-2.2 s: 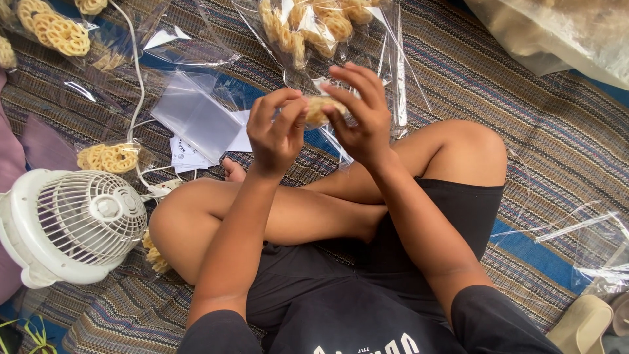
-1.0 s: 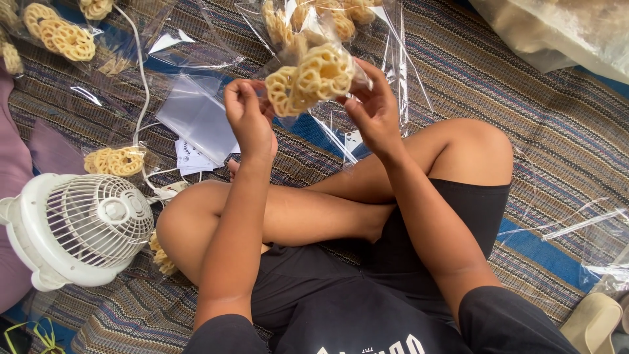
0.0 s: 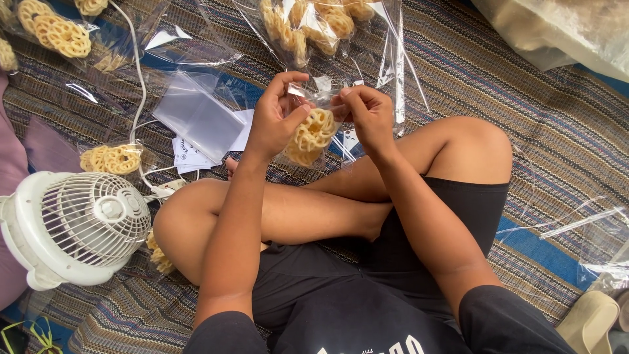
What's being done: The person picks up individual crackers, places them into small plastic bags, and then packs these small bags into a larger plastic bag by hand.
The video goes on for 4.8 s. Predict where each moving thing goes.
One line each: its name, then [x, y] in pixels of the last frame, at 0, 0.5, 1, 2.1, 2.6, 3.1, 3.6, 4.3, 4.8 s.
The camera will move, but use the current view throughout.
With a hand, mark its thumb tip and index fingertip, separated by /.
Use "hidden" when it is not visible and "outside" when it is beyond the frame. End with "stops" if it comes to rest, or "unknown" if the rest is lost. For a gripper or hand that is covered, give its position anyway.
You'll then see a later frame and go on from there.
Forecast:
small clear packet of crackers: [312, 132] [309, 132] [307, 127] [298, 97] [296, 86] [324, 88] [323, 96] [337, 106] [298, 99]
left hand: [308, 107]/[307, 76] [299, 87]/[304, 97] [294, 90]/[300, 93] [236, 76]/[240, 75] [238, 80]/[239, 76] [240, 70]/[250, 53] [269, 76]/[268, 74] [330, 105]/[332, 104] [239, 87]/[241, 86]
right hand: [345, 90]/[336, 98] [330, 101]/[326, 107] [341, 99]/[338, 105] [388, 76]/[379, 97] [363, 110]/[362, 61] [356, 87]/[357, 66] [370, 75]/[364, 77] [332, 104]/[331, 97] [357, 88]/[361, 86]

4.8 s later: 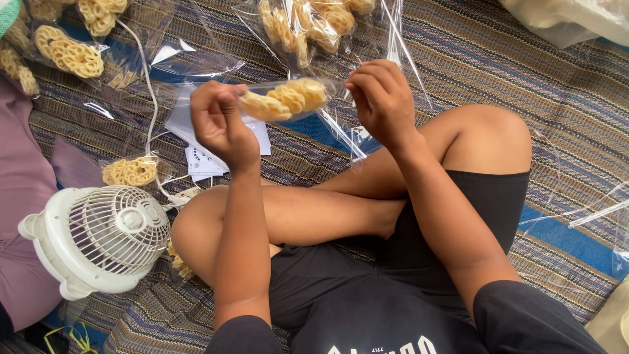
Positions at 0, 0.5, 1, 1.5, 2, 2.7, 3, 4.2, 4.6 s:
small clear packet of crackers: [285, 100] [283, 85] [335, 86] [453, 30] [476, 42] [458, 159] [467, 160] [375, 94] [354, 77]
large clear bag of cracker packets: [331, 49] [331, 49] [331, 49] [331, 49] [331, 49] [331, 49] [331, 49] [348, 50] [354, 58]
left hand: [223, 94]/[226, 93] [213, 85]/[218, 89] [266, 79]/[268, 82] [378, 125]/[350, 87] [342, 123]/[354, 101] [362, 122]/[358, 123] [351, 137]/[365, 110] [359, 131]/[357, 125] [371, 150]/[357, 141]
right hand: [345, 83]/[350, 81] [374, 82]/[358, 66] [386, 72]/[377, 35] [484, 33]/[491, 1] [508, 34]/[515, 12] [475, 162]/[481, 145] [487, 162]/[502, 143] [383, 107]/[387, 99] [367, 100]/[364, 88]

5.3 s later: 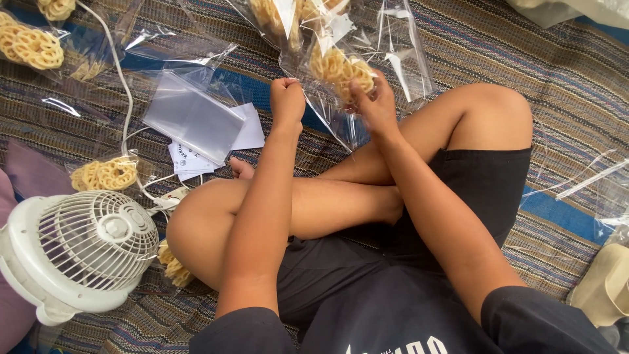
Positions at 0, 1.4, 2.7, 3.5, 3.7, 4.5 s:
small clear packet of crackers: [340, 71] [266, 43] [222, 33] [252, 37] [270, 59] [270, 59]
large clear bag of cracker packets: [339, 41] [320, 49] [299, 48] [323, 43] [325, 45] [336, 44]
left hand: [295, 86]/[298, 84] [266, 76]/[271, 75] [243, 45]/[240, 55] [260, 45]/[262, 54] [258, 54]/[265, 59] [265, 65]/[267, 66]
right hand: [348, 83]/[356, 67] [296, 69]/[303, 52] [266, 47]/[263, 11] [300, 33]/[282, 11] [296, 30]/[276, 11] [312, 17]/[310, 5]

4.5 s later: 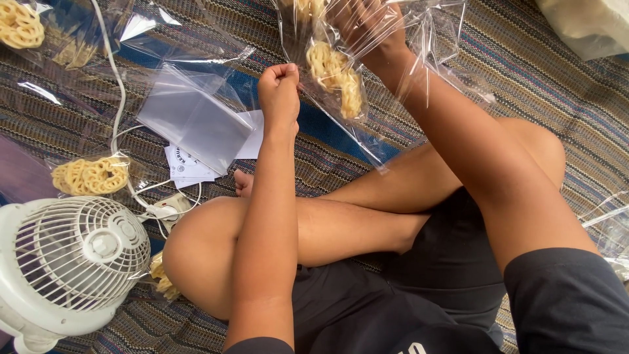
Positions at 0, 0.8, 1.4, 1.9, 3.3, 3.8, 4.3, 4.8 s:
large clear bag of cracker packets: [369, 47] [367, 49] [366, 54] [369, 57] [397, 70] [393, 77] [398, 73] [403, 81]
left hand: [292, 68]/[294, 68] [287, 76]/[287, 51] [291, 64]/[287, 52] [286, 64]/[285, 50] [305, 63]/[308, 51] [309, 69]/[314, 56] [319, 75]/[314, 67] [322, 88]/[321, 78]
right hand: [348, 15]/[348, 1] [308, 42]/[299, 33] [306, 65]/[287, 51] [310, 46]/[296, 27] [346, 63]/[323, 53] [332, 79]/[330, 51] [352, 62]/[334, 38] [355, 66]/[350, 53]

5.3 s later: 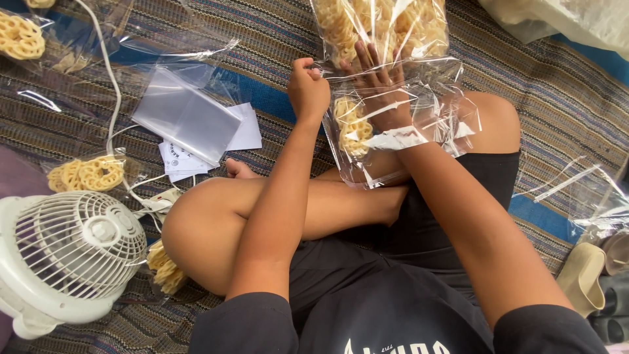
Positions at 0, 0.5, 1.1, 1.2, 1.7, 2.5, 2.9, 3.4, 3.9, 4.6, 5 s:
small clear packet of crackers: [352, 126] [352, 126] [365, 106] [365, 107] [344, 71] [326, 42] [319, 39] [316, 48] [317, 57] [324, 58] [318, 56]
large clear bag of cracker packets: [388, 71] [391, 73] [382, 69] [382, 69] [380, 69] [383, 69] [377, 69] [375, 59] [377, 66] [384, 70] [376, 68]
left hand: [311, 72]/[311, 63] [314, 82]/[311, 69] [309, 86]/[295, 70] [304, 88]/[293, 71] [303, 89]/[297, 66] [311, 91]/[305, 69] [305, 90]/[297, 68] [320, 43]/[282, 40] [330, 58]/[303, 53] [341, 50]/[305, 53] [318, 42]/[301, 48]
right hand: [353, 79]/[341, 59] [372, 144]/[377, 96] [365, 132]/[371, 110] [365, 129]/[371, 113] [336, 111]/[352, 86] [319, 67]/[340, 31] [319, 69]/[323, 25] [332, 46]/[336, 45] [327, 57]/[335, 37] [374, 55]/[363, 55] [355, 69]/[351, 44]

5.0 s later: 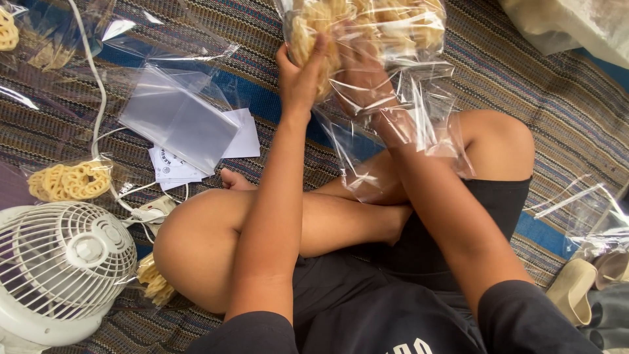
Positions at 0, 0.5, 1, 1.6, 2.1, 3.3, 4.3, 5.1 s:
small clear packet of crackers: [313, 51] [311, 54] [309, 54] [307, 45] [302, 34] [277, 9] stops
large clear bag of cracker packets: [375, 67] [376, 59] [374, 69] [371, 71] [373, 71] [332, 68] [295, 61] [292, 51]
left hand: [312, 39]/[296, 40] [294, 59]/[300, 56] [294, 68]/[295, 58] [309, 45]/[293, 43] [319, 51]/[282, 26] [314, 20]/outside [319, 156]/[300, 142] [297, 148]/[290, 154]
right hand: [354, 64]/[350, 38] [322, 76]/[321, 43] [320, 64]/[313, 54] [307, 65]/[324, 46] [313, 70]/[318, 46] [340, 8]/outside outside [310, 121]/[302, 106]

